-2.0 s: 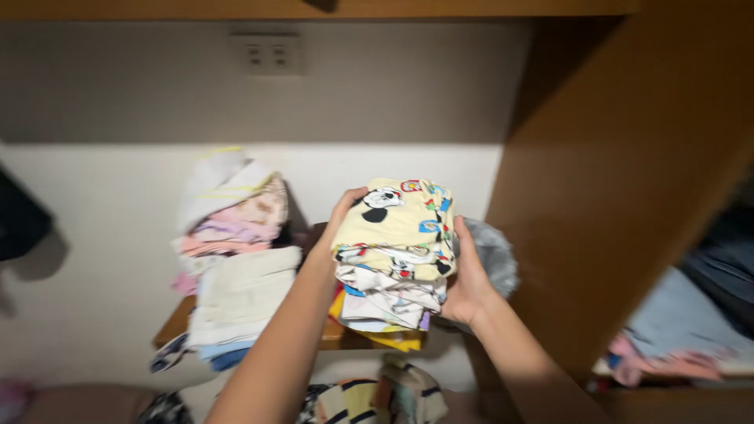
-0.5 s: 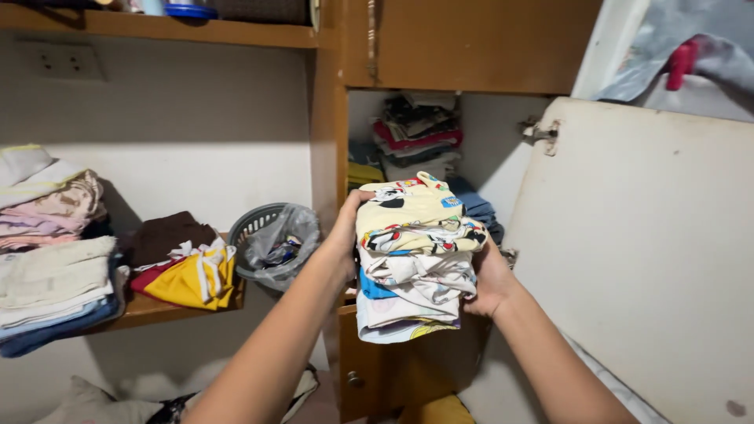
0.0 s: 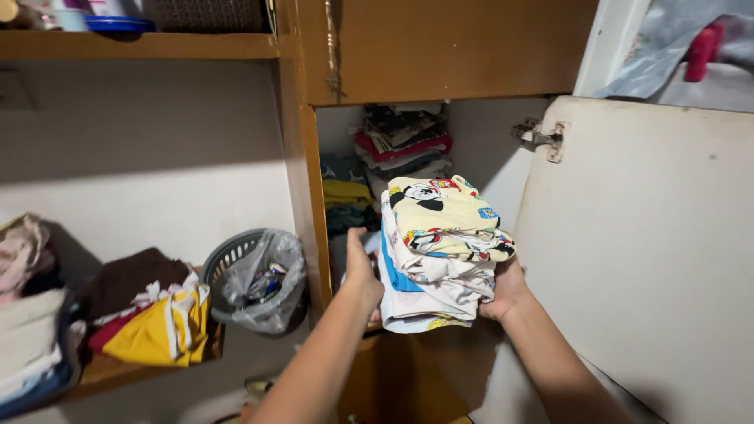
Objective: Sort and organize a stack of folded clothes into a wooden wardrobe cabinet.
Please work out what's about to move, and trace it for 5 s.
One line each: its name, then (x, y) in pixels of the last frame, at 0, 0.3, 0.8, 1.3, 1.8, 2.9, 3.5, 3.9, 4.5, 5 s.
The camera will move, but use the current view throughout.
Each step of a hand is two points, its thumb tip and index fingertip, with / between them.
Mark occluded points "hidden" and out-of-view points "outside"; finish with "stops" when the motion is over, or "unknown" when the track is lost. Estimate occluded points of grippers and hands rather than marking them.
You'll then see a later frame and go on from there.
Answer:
stack of folded clothes with cream Mickey Mouse top: (443, 251) (425, 236) (412, 195) (407, 155) (384, 144) (373, 150) (362, 136) (355, 134) (364, 148) (370, 145)
left hand: (364, 226)/(386, 242) (361, 217)/(396, 220) (369, 187)/(393, 180) (354, 140)/(362, 146) (337, 156)/(339, 160) (354, 174)/(344, 171) (386, 150)/(369, 128) (383, 162)/(371, 132) (388, 180)/(345, 164) (386, 178)/(344, 165)
right hand: (492, 229)/(446, 237) (474, 212)/(439, 220) (448, 167)/(421, 180) (442, 119)/(417, 125) (407, 116)/(398, 124) (392, 134)/(382, 141) (378, 144)/(378, 136) (366, 142)/(372, 130) (376, 140)/(365, 149) (379, 148)/(387, 135)

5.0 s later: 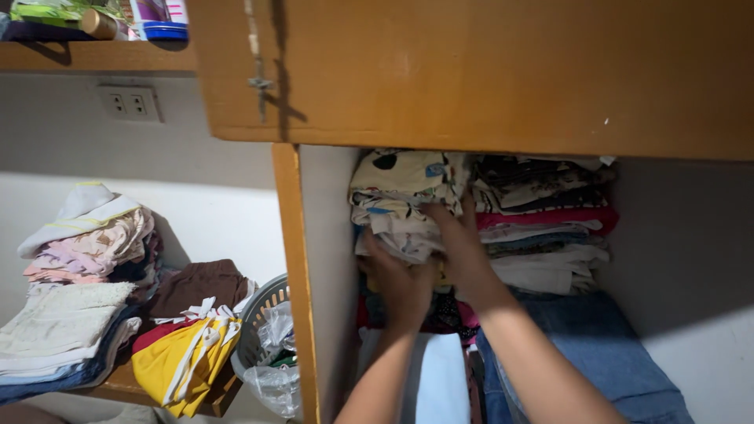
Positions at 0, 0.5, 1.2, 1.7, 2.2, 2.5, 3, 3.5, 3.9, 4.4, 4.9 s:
stack of folded clothes with cream Mickey Mouse top: (410, 203) (432, 227) (443, 207) (423, 193) (415, 184) (414, 181) (411, 185) (411, 190) (411, 190) (394, 184) (399, 180)
left hand: (429, 258)/(370, 223) (411, 222)/(361, 229) (389, 184)/(381, 194) (371, 218)/(368, 206) (404, 246)/(384, 218) (405, 247)/(388, 218) (392, 245)/(385, 223) (414, 251)/(420, 218) (410, 243)/(410, 211) (433, 272)/(420, 236) (439, 283)/(430, 244)
right hand: (424, 210)/(457, 186) (482, 225)/(461, 217) (448, 226)/(457, 233) (405, 230)/(392, 181) (395, 215)/(386, 173) (396, 231)/(393, 194) (393, 236)/(387, 204) (403, 304)/(397, 271) (426, 302)/(401, 273) (395, 216)/(402, 158) (391, 212)/(390, 169)

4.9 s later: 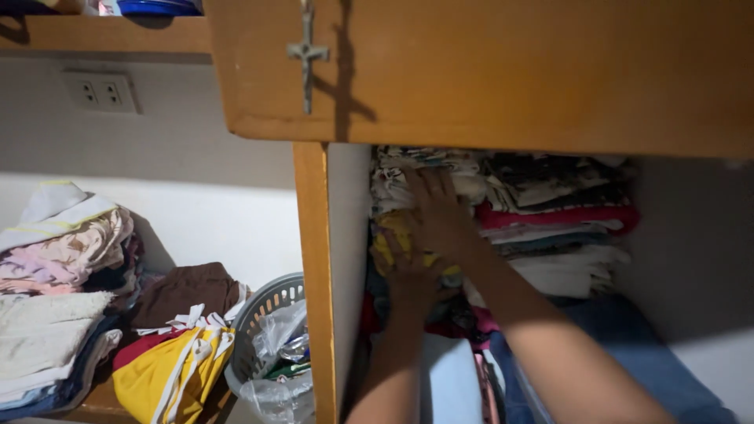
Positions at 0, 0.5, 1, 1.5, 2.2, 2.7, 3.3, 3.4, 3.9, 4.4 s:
stack of folded clothes with cream Mickey Mouse top: (426, 179) (488, 194) stops
peach cartoon-print garment: hidden outside outside outside outside (518, 417) (579, 382) (585, 383) (670, 398) (635, 345)
light blue folded garment: (445, 379) (445, 379) outside (472, 400) (452, 345) (437, 334) (438, 330) (440, 330) (464, 396) (449, 368)
pink printed folded garments: hidden outside outside outside (493, 383) (483, 364) (482, 361) (484, 362) outside (485, 405)
left hand: (457, 289)/(446, 247) (450, 292)/(435, 261) outside/(489, 399) outside/(485, 401) (463, 397)/(446, 360) (449, 388)/(429, 351) (444, 382)/(424, 345) (446, 383)/(426, 345) outside (467, 415)/(458, 406)
right hand: (408, 213)/(408, 166) (450, 312)/(449, 269) outside/(500, 368) outside/(494, 386) (510, 421)/(525, 384) (523, 375)/(518, 371) (616, 353)/(601, 355) (630, 353)/(615, 354) (699, 364)/(664, 338) (693, 343)/(676, 337)

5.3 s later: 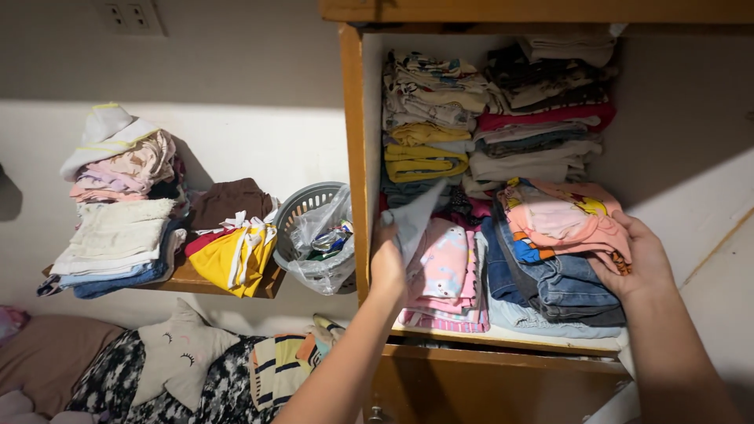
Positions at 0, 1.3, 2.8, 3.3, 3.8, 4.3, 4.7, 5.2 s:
light blue folded garment: (412, 221) (423, 216) (410, 193) (414, 200) (410, 198) (442, 263) (455, 299) (458, 257)
pink printed folded garments: (442, 265) (442, 265) (457, 215) (449, 257) (467, 211) (478, 156) (448, 242) (459, 227)
left hand: (391, 227)/(400, 226) (402, 230)/(408, 238) (407, 237)/(397, 191) (410, 244)/(399, 206) (405, 235)/(395, 200) (431, 297)/(466, 279) (424, 286)/(446, 264) (440, 247)/(440, 224)
right hand: (617, 212)/(595, 209) (539, 238)/(539, 217) (480, 199)/(464, 198) (449, 265)/(481, 274) (482, 200)/(475, 205) (527, 154)/(526, 149) (463, 248)/(458, 252) (501, 249)/(493, 271)

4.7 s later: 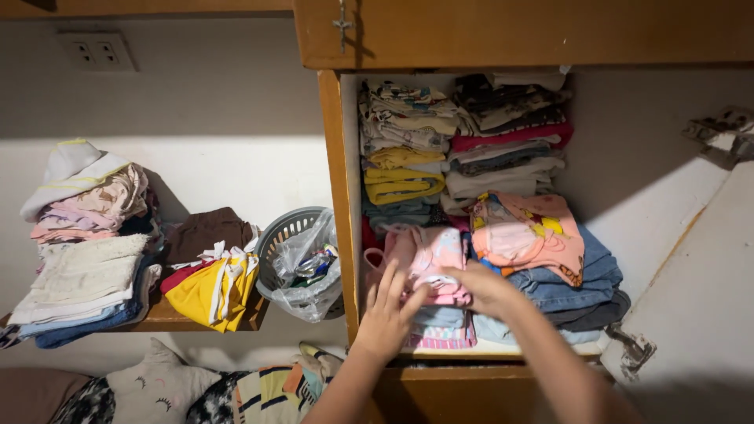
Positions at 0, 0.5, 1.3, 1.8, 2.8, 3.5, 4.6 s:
light blue folded garment: (436, 316) (436, 276) (434, 287) (440, 303) (437, 329) (441, 351) (474, 218)
pink printed folded garments: (426, 261) (435, 246) (425, 256) (426, 261) (432, 277) (442, 292) (429, 179)
white and pink plaid folded garments: (441, 337) (441, 337) (439, 324) (452, 328) (442, 349) (453, 368) (521, 229)
left hand: (405, 305)/(426, 282) (419, 266)/(418, 245) (416, 296)/(415, 268) (443, 348)/(433, 268) (428, 258)/(422, 263) (431, 273)/(436, 283) (398, 178)/(418, 172)
right hand: (440, 266)/(437, 270) (476, 266)/(470, 287) (457, 284)/(453, 287) (453, 289)/(447, 297) (467, 283)/(472, 312) (515, 262)/(523, 237) (559, 177)/(505, 198)

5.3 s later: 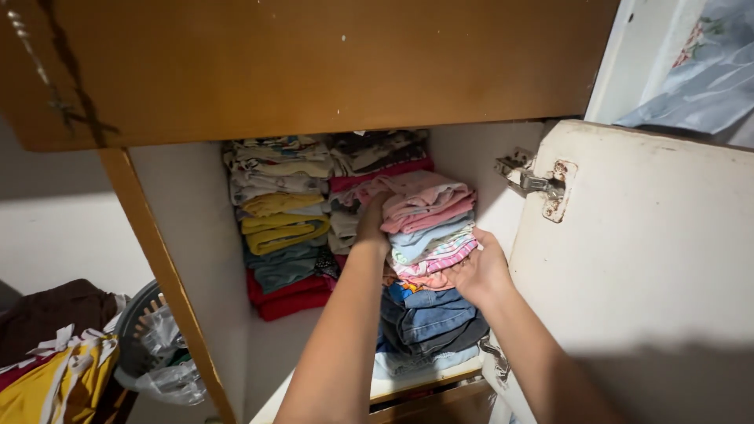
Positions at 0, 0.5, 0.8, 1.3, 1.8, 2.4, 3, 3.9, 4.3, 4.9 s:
left hand: (384, 192)/(396, 193) (358, 205)/(379, 218) (326, 249)/(344, 259) (56, 271)/(111, 274) outside outside outside outside outside outside
right hand: (475, 229)/(449, 233) (395, 271)/(412, 265) (324, 292)/(325, 294) (125, 318)/(118, 323) (33, 307)/(32, 306) (24, 289)/(21, 291) (10, 274)/(8, 279) outside outside outside

